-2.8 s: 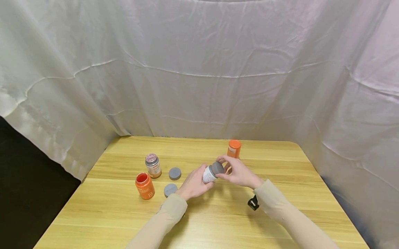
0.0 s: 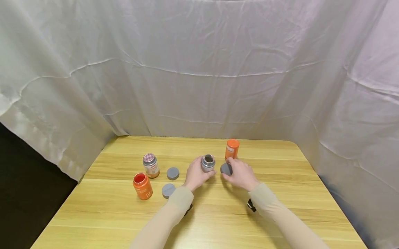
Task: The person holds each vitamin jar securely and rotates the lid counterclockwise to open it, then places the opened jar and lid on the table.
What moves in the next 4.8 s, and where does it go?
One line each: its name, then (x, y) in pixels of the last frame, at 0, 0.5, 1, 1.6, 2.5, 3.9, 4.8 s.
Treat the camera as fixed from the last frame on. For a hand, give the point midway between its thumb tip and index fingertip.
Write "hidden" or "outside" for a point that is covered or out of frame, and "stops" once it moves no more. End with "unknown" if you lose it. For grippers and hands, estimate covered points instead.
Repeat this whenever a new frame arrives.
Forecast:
left hand: (213, 165) (213, 166) (212, 168) (212, 170) (213, 171) (215, 150) (242, 145)
right hand: (225, 169) (225, 171) (225, 172) (225, 173) (226, 174) (238, 164) (254, 164)

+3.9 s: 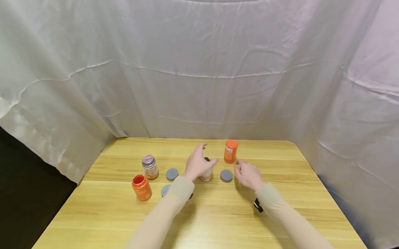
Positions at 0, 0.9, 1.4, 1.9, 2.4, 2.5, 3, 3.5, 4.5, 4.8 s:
orange vitamin jar with orange lid: (231, 151) (231, 147) (231, 145) (236, 163) (239, 158) (238, 158) (230, 158) (222, 164) (211, 172) (211, 175)
left hand: (214, 151) (240, 145) (239, 149) (240, 155) (239, 154) (238, 153) (229, 155) (222, 163) (217, 175) (218, 180)
right hand: (236, 164) (252, 164) (256, 165) (254, 167) (250, 160) (248, 159) (238, 156) (231, 160) (217, 166) (214, 169)

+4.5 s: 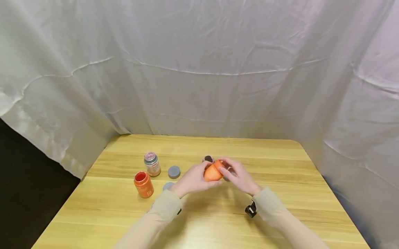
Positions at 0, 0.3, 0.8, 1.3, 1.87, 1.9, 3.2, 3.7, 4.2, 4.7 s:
orange vitamin jar with orange lid: (213, 172) (212, 174) (211, 178) (209, 178) (207, 178) (207, 178) (208, 180) (209, 181) (209, 182) (211, 180)
left hand: (219, 174) (219, 179) (217, 183) (210, 181) (208, 181) (208, 181) (209, 181) (209, 184) (211, 185) (213, 183)
right hand: (219, 165) (216, 168) (214, 173) (217, 166) (210, 169) (210, 170) (210, 175) (210, 176) (210, 178) (211, 174)

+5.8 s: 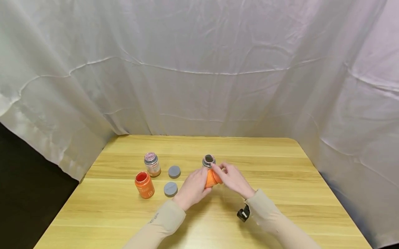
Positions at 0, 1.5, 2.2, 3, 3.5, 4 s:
right hand: (215, 169) (211, 174) (212, 175) (212, 172) (220, 159) (219, 159)

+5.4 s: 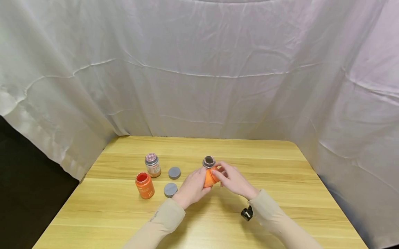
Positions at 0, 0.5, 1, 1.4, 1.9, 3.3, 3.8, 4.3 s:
right hand: (213, 171) (213, 173) (215, 175) (215, 175) (220, 163) (214, 171) stops

